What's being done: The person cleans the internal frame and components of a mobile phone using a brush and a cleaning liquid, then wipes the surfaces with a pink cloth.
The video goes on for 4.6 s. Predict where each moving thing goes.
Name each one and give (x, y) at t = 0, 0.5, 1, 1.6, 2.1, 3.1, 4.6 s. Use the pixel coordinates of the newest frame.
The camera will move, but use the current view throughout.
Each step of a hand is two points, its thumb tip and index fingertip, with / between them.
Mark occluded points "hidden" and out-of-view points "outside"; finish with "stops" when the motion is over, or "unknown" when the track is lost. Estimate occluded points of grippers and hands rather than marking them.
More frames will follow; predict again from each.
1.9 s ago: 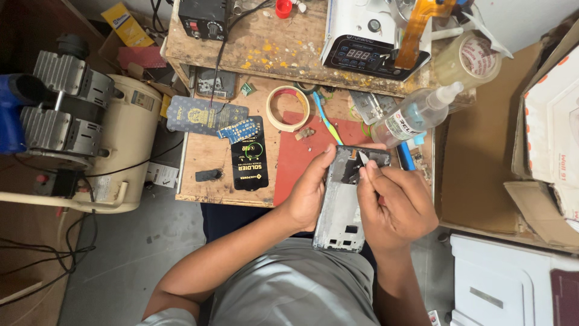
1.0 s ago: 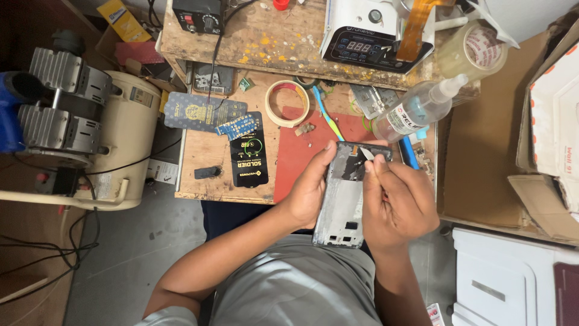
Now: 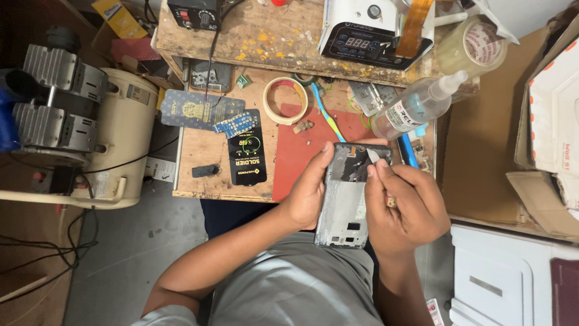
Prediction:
gray phone frame: (350, 195) (349, 194) (348, 192) (347, 198) (332, 175) (320, 164) (325, 165)
craft knife with pointed blade: (383, 181) (381, 177) (378, 183) (364, 220) (372, 235) (351, 232) (333, 230)
left hand: (329, 142)/(379, 146) (330, 145)/(378, 149) (326, 143)/(377, 145) (328, 131)/(385, 150) (285, 123)/(351, 117) (271, 126)/(334, 117) (281, 127)/(346, 125)
right hand: (371, 165)/(382, 164) (371, 160)/(379, 164) (369, 169)/(378, 165) (350, 216)/(360, 213) (363, 225)/(369, 222) (341, 223)/(347, 219) (324, 222)/(323, 214)

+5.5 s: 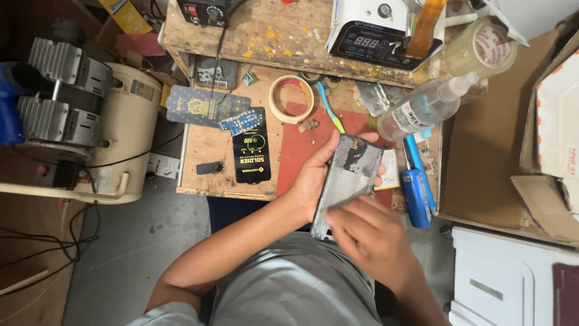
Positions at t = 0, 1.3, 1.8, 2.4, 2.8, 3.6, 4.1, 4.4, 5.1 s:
gray phone frame: (346, 184) (339, 194) (341, 188) (336, 175) (330, 167) (326, 167) (336, 189) (339, 191) (335, 188)
craft knife with pointed blade: (340, 225) (350, 197) (348, 199) (327, 230) (326, 225) (318, 225) (352, 191) (357, 188) (351, 183)
left hand: (333, 129)/(376, 138) (338, 135)/(378, 147) (332, 130)/(378, 139) (317, 122)/(364, 127) (306, 116)/(354, 120) (303, 114)/(353, 115) (330, 133)/(372, 140) (331, 140)/(374, 147) (325, 137)/(362, 143)
right hand: (331, 220)/(329, 211) (341, 189)/(341, 179) (337, 192)/(339, 185) (316, 222)/(313, 212) (315, 217)/(312, 210) (304, 216)/(305, 210) (341, 182)/(341, 172) (349, 171)/(352, 165) (341, 170)/(342, 159)

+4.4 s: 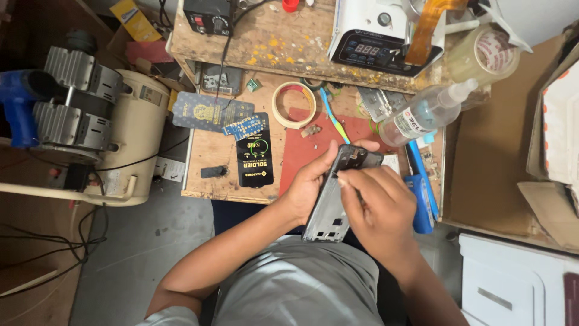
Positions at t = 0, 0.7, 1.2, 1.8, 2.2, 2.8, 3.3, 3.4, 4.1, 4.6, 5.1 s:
gray phone frame: (337, 194) (333, 191) (319, 174) (315, 175) (316, 170) (320, 168) (320, 170) (322, 169) (330, 171) (326, 170) (323, 173)
craft knife with pointed blade: (354, 191) (348, 186) (330, 169) (328, 150) (330, 146) (336, 143) (332, 154) (341, 153) (355, 148) (349, 146) (344, 149)
left hand: (329, 143)/(371, 150) (323, 140)/(361, 146) (310, 129)/(343, 131) (307, 126)/(333, 134) (305, 124)/(331, 132) (306, 130)/(336, 126) (303, 138)/(332, 141) (301, 138)/(329, 139) (307, 135)/(336, 138) (306, 136)/(333, 137) (304, 135)/(328, 134)
right hand: (346, 174)/(348, 168) (338, 173)/(339, 162) (321, 162)/(321, 155) (324, 145)/(323, 139) (324, 137)/(323, 133) (327, 138)/(327, 131) (327, 144)/(329, 141) (333, 141)/(334, 137) (346, 136)/(346, 132) (340, 137)/(340, 134) (337, 139)/(337, 137)

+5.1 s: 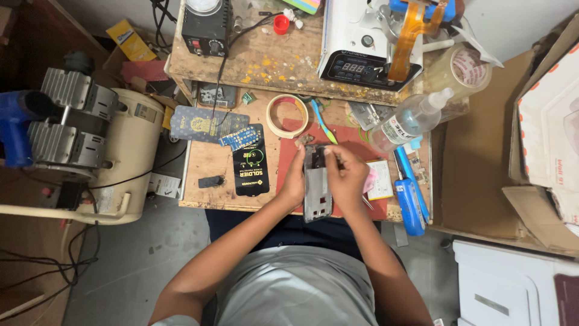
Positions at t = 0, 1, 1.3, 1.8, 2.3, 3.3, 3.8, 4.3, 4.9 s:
gray phone frame: (318, 183) (307, 183) (306, 183) (302, 171) (304, 169) (304, 171) (308, 150) (307, 158) (306, 159)
craft knife with pointed blade: (337, 160) (332, 175) (329, 176) (324, 187) (330, 181) (338, 184) (347, 192) (332, 197) (325, 198)
left hand: (298, 147)/(321, 146) (313, 142)/(321, 168) (311, 143)/(319, 168) (295, 132)/(322, 148) (293, 131)/(318, 131) (294, 131)/(321, 141) (287, 115)/(319, 106) (294, 122)/(319, 112) (292, 125)/(320, 113)
right hand: (330, 151)/(330, 148) (328, 170)/(327, 165) (325, 174)/(324, 169) (317, 183)/(317, 179) (323, 180)/(321, 177) (327, 182)/(325, 180) (338, 188)/(337, 185) (324, 191)/(325, 186) (317, 194)/(317, 189)

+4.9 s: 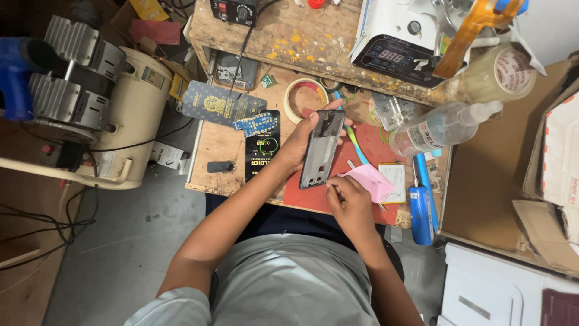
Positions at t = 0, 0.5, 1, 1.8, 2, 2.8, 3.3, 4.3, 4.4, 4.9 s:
gray phone frame: (322, 149) (320, 150) (322, 150) (333, 159) (329, 159) (326, 155) (324, 152) (324, 152) (325, 152) (329, 151)
craft knife with pointed blade: (337, 192) (319, 196) (327, 194) (345, 172) (344, 174) (340, 180) (343, 181) (337, 196) (338, 198) (334, 173)
left hand: (314, 112)/(341, 102) (311, 114)/(340, 104) (313, 114)/(341, 104) (345, 140)/(352, 113) (338, 136)/(349, 114) (332, 129)/(347, 115) (321, 120)/(346, 112) (317, 117)/(347, 109) (319, 118)/(348, 109) (320, 117)/(344, 97)
right hand: (328, 187)/(330, 182) (314, 191)/(315, 188) (314, 186)/(317, 185) (341, 167)/(343, 162) (338, 165)/(340, 161) (332, 172)/(333, 168) (336, 177)/(337, 173) (328, 192)/(329, 191) (330, 192)/(330, 191) (324, 173)/(325, 163)

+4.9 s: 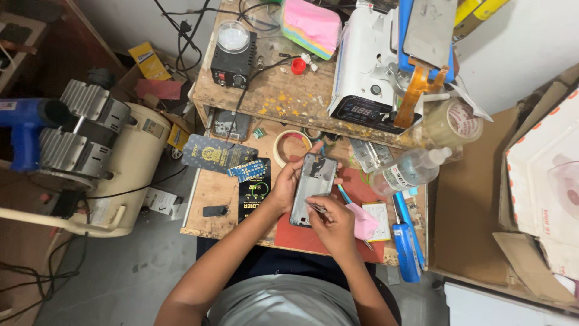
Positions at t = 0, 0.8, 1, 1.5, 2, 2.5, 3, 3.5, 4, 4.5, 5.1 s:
craft knife with pointed blade: (318, 209) (312, 213) (320, 193) (321, 190) (327, 186) (333, 182) (336, 182) (340, 183) (353, 195) (340, 193) (337, 207)
left hand: (303, 159)/(322, 142) (304, 162)/(326, 148) (305, 165)/(327, 154) (309, 166)/(334, 156) (310, 169)/(335, 161) (302, 167)/(324, 153) (302, 169)/(323, 153) (308, 164)/(328, 152) (311, 166)/(328, 151) (321, 175)/(330, 157) (319, 177)/(328, 161)
right hand: (309, 209)/(309, 200) (305, 206)/(303, 198) (313, 192)/(311, 185) (313, 187)/(310, 180) (320, 178)/(321, 176) (324, 173)/(322, 175) (332, 173)/(331, 174) (337, 174)/(336, 176) (347, 187)/(349, 184) (337, 189)/(337, 182) (331, 205)/(333, 202)

